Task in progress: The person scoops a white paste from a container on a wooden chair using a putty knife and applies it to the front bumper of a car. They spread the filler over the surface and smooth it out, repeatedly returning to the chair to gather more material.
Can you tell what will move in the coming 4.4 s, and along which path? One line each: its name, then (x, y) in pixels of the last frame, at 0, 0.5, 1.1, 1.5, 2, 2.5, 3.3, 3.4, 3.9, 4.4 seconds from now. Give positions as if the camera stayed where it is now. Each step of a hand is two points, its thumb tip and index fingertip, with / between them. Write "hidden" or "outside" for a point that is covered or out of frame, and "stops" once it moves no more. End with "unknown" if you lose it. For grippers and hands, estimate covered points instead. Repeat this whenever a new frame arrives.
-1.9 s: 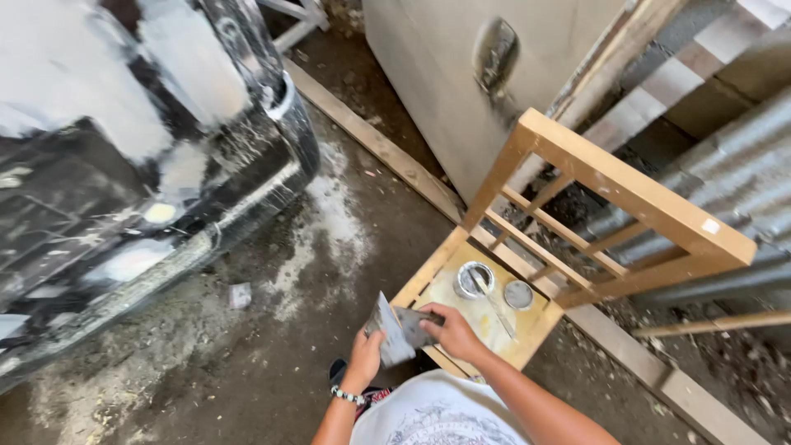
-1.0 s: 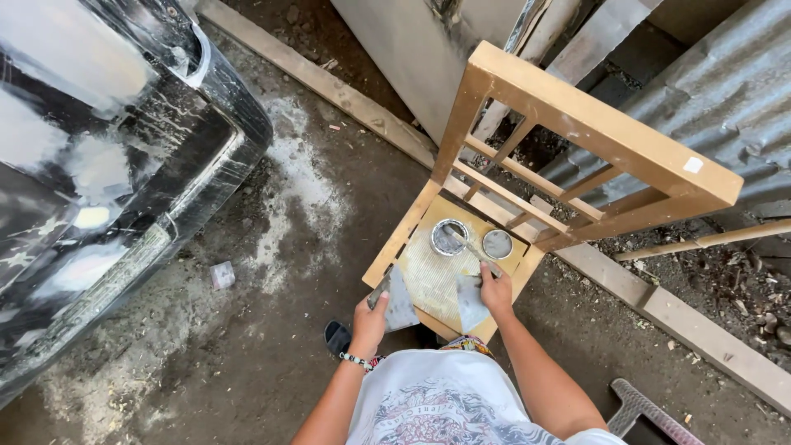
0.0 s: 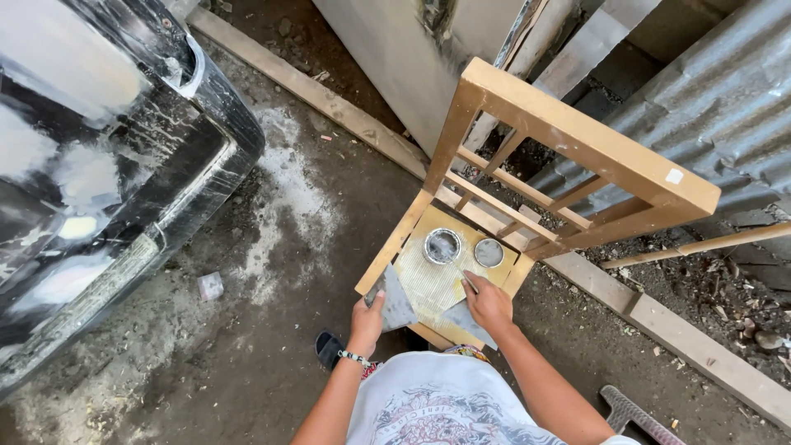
wide metal scraper blade: (393, 302) (391, 302) (392, 300) (394, 301) (395, 298) (402, 279) (430, 253) (431, 252) (434, 250) (427, 248)
wide metal scraper blade: (466, 320) (469, 309) (463, 305) (470, 309) (483, 305) (492, 317) (486, 350) (485, 355) (491, 356) (502, 347)
long stirring stick: (468, 282) (468, 259) (465, 254) (475, 258) (479, 258) (492, 265) (475, 280) (474, 286) (483, 285) (495, 271)
left hand: (381, 293)/(385, 294) (379, 294)/(383, 292) (379, 292)/(385, 291) (381, 292)/(385, 292) (383, 289)/(385, 290) (387, 270)/(387, 271) (414, 239)/(422, 243) (415, 239)/(422, 244) (421, 237)/(422, 243) (414, 235)/(414, 241)
right hand: (463, 282)/(463, 273) (470, 267)/(473, 261) (470, 263)/(473, 265) (479, 267)/(481, 270) (495, 269)/(490, 272) (504, 275)/(494, 276) (492, 301)/(490, 303) (482, 312)/(482, 294) (488, 309)/(487, 293) (508, 295)/(505, 285)

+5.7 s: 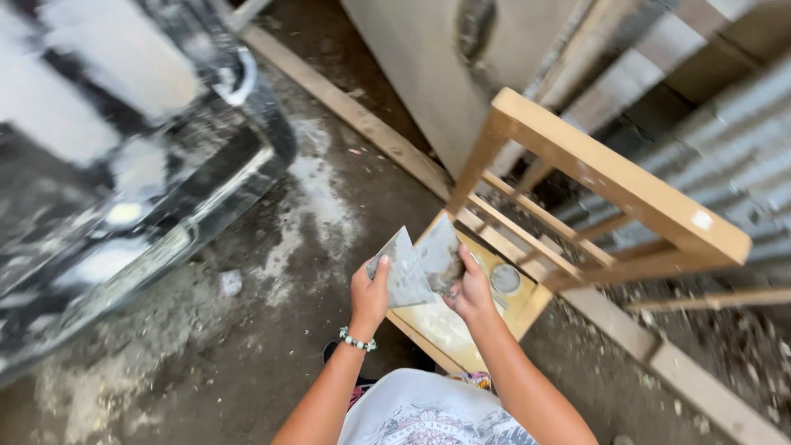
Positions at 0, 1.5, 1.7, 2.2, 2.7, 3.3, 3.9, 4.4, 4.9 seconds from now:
wide metal scraper blade: (403, 272) outside outside outside outside outside outside outside outside
wide metal scraper blade: (440, 253) (116, 389) (73, 409) outside outside outside outside outside outside
left hand: (386, 258)/(390, 258) outside outside outside outside outside outside outside outside
right hand: (460, 248)/(441, 247) (115, 397)/(111, 378) (70, 399)/(69, 373) outside outside outside outside (47, 444)/(43, 425) outside

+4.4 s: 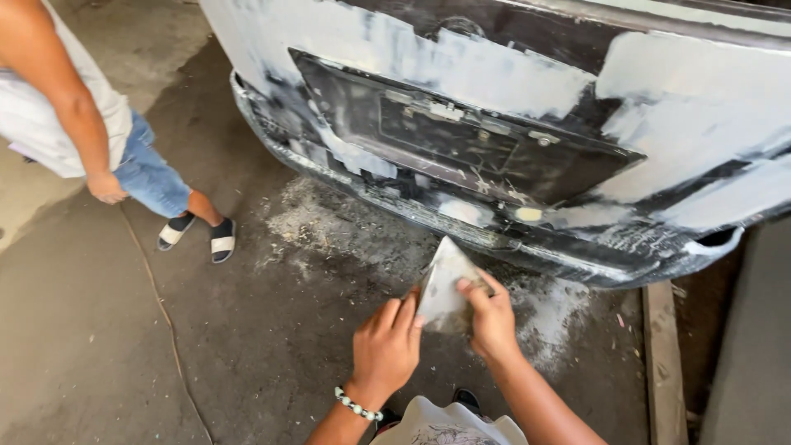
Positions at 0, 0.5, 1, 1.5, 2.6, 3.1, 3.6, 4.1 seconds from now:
wide metal scraper blade: (417, 294) (402, 276) (443, 249) (442, 235) (438, 248) (425, 248) (413, 248) (415, 247)
wide metal scraper blade: (446, 286) (436, 271) (482, 239) (469, 227) (499, 268) (503, 260) (501, 253) (496, 248)
left hand: (421, 316)/(414, 297) (372, 265)/(390, 262) (427, 252)/(442, 258) (434, 240)/(444, 234) (419, 242)/(431, 246) (407, 242)/(417, 240) (396, 242)/(403, 239) (398, 240)/(405, 239)
right hand: (460, 282)/(455, 266) (446, 290)/(436, 266) (500, 271)/(495, 241) (473, 258)/(475, 225) (506, 275)/(513, 265) (510, 269)/(510, 268) (506, 261)/(504, 259) (500, 251)/(509, 247)

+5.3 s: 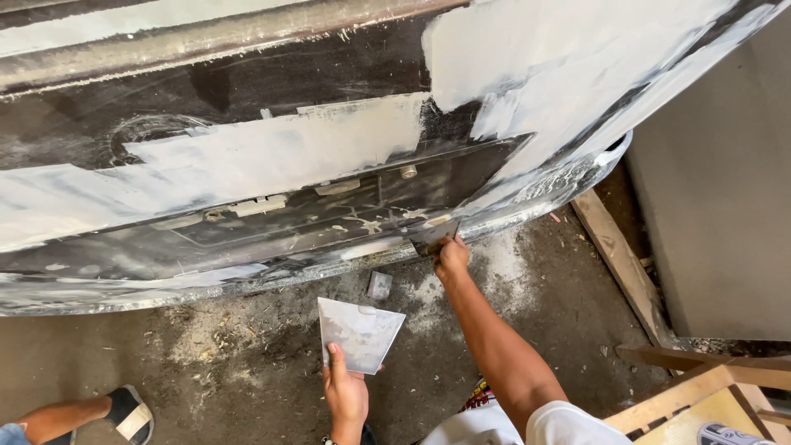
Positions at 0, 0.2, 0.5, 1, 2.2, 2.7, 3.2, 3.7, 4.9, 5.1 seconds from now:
wide metal scraper blade: (357, 334) (356, 332) (356, 332) (360, 332) (352, 333) (347, 331) (336, 342) (334, 352) (341, 347) (327, 354)
wide metal scraper blade: (435, 236) (434, 233) (426, 237) (437, 235) (427, 239) (417, 268) (402, 365) (369, 352) (445, 275) (436, 250)
left hand: (330, 346)/(338, 325) (330, 345)/(339, 324) (329, 343)/(339, 324) (331, 344)/(341, 325) (323, 346)/(337, 327) (322, 342)/(333, 322) (301, 354)/(314, 333) (324, 370)/(330, 349) (322, 363)/(328, 343) (306, 371)/(308, 350)
right hand: (442, 238)/(443, 233) (440, 233)/(440, 225) (433, 241)/(432, 228) (449, 238)/(449, 234) (433, 240)/(432, 235) (435, 272)/(436, 266) (420, 358)/(408, 337) (410, 380)/(381, 356) (458, 272)/(460, 256) (445, 253)/(446, 246)

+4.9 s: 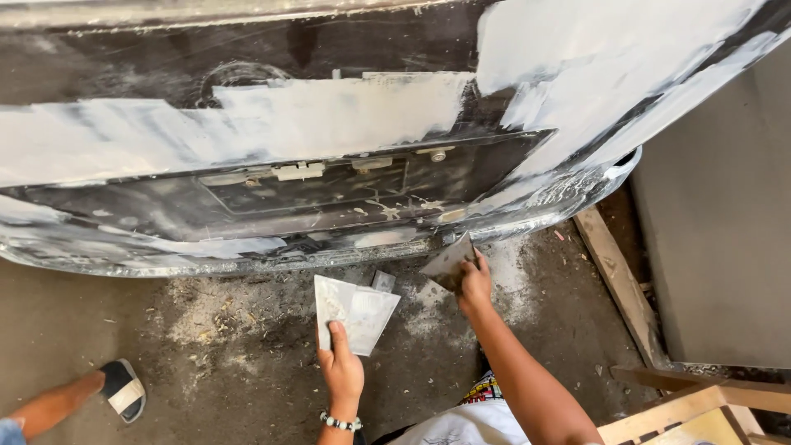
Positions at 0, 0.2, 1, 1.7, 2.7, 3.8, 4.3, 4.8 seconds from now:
wide metal scraper blade: (352, 313) (338, 319) (329, 310) (337, 313) (343, 310) (354, 307) (373, 297) (387, 295)
wide metal scraper blade: (451, 263) (443, 242) (420, 232) (445, 234) (431, 229) (438, 216) (441, 292) (442, 340)
left hand: (334, 324)/(340, 310) (318, 330)/(320, 314) (308, 319)/(312, 303) (315, 321)/(316, 303) (322, 316)/(327, 300) (331, 311)/(333, 293) (354, 300)/(362, 283) (363, 298)/(370, 284)
right hand: (464, 261)/(467, 246) (451, 245)/(453, 239) (429, 226)/(439, 217) (454, 233)/(462, 224) (438, 234)/(447, 219) (446, 225)/(451, 205) (458, 299)/(451, 282) (457, 341)/(446, 323)

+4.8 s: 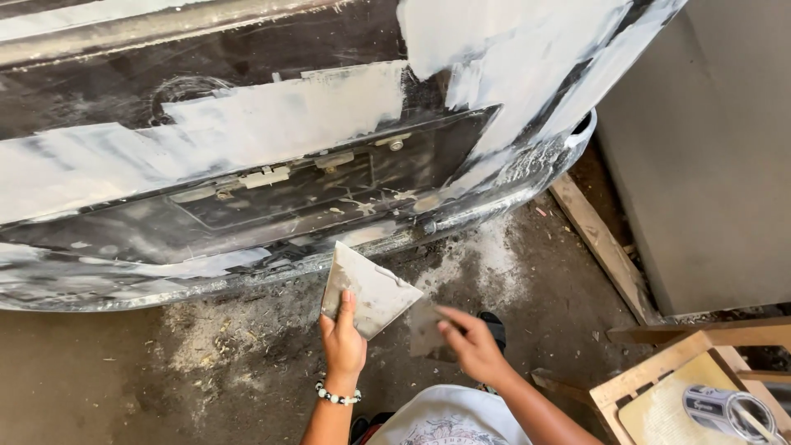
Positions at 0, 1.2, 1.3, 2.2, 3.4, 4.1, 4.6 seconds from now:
wide metal scraper blade: (367, 290) (390, 253) (391, 246) (350, 247) (371, 236) (381, 239) (405, 237)
wide metal scraper blade: (428, 328) (464, 266) (463, 253) (437, 231) (446, 229) (439, 257) (454, 288)
left hand: (343, 297)/(349, 282) (379, 261)/(380, 248) (380, 257)/(379, 244) (333, 249)/(340, 247) (353, 233)/(363, 230) (363, 229)/(375, 221) (388, 227)/(400, 220)
right hand: (442, 327)/(430, 311) (472, 270)/(468, 246) (478, 247)/(478, 230) (440, 231)/(452, 220) (451, 230)/(462, 216) (451, 267)/(455, 250) (462, 296)/(464, 277)

